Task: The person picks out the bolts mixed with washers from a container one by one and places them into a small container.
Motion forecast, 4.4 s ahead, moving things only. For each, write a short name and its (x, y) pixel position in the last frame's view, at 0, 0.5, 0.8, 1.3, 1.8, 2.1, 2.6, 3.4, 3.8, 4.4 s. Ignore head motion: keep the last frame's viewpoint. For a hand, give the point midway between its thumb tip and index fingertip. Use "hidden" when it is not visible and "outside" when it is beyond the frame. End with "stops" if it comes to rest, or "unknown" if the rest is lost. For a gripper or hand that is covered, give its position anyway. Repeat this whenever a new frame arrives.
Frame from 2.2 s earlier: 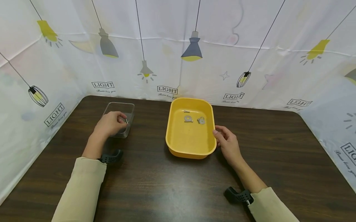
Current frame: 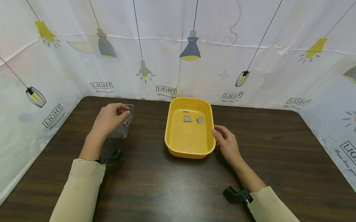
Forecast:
long silver bolt: (188, 121) (188, 121) (188, 121) (188, 121) (188, 121) (188, 121) (188, 121) (190, 123) (190, 120) (192, 116)
left hand: (135, 112) (143, 107) (155, 106) (187, 99) (194, 115) (194, 120) (192, 120) (193, 123) (196, 121) (199, 116)

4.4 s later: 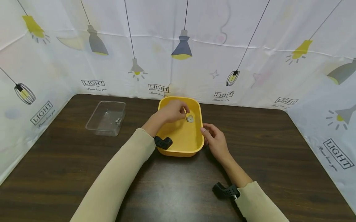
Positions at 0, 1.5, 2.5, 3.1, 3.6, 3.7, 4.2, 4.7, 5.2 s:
long silver bolt: (184, 114) (160, 112) (116, 102) (112, 106) (109, 110) (109, 110) (110, 111) (114, 113) (116, 115)
left hand: (191, 115) (166, 114) (124, 104) (119, 106) (115, 110) (115, 111) (117, 110) (121, 113) (123, 115)

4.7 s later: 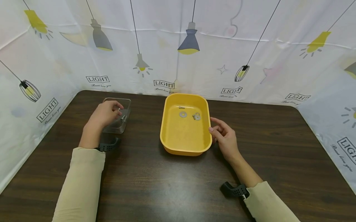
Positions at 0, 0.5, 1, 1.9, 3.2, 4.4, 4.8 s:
long silver bolt: (119, 110) (121, 113) (121, 113) (122, 115) (123, 116) stops
left hand: (126, 111) (128, 112) (129, 114) (128, 115) (128, 114) (133, 109) (138, 103)

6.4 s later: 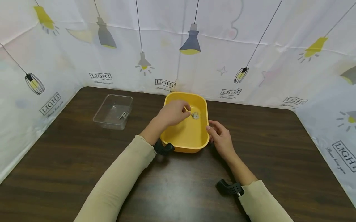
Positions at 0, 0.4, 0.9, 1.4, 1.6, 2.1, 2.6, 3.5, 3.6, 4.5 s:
left hand: (194, 113) (198, 117) (199, 116) (198, 116) (198, 117) (198, 117) (198, 119) (202, 119) (203, 121) (201, 123)

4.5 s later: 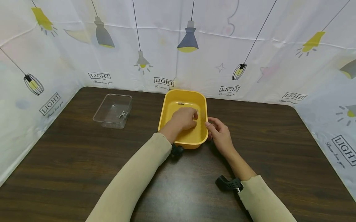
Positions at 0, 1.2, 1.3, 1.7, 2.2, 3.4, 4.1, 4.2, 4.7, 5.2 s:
short silver bolt: (195, 120) (194, 122) (194, 122) (195, 122) hidden hidden hidden hidden (186, 117) (175, 108)
left hand: (200, 121) (198, 121) (198, 121) (199, 122) (199, 125) (190, 123) (188, 125) (188, 125) (189, 117) (179, 110)

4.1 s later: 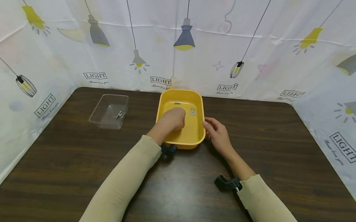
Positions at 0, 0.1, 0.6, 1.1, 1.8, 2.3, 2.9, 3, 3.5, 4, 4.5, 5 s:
short silver bolt: hidden hidden (183, 117) (172, 107) (148, 99) (129, 97) (122, 102) (122, 103) (121, 110) (122, 111) (122, 111) hidden
left hand: (185, 125) (186, 125) (187, 117) (176, 110) (153, 100) (135, 98) (127, 102) (127, 104) (127, 110) stops

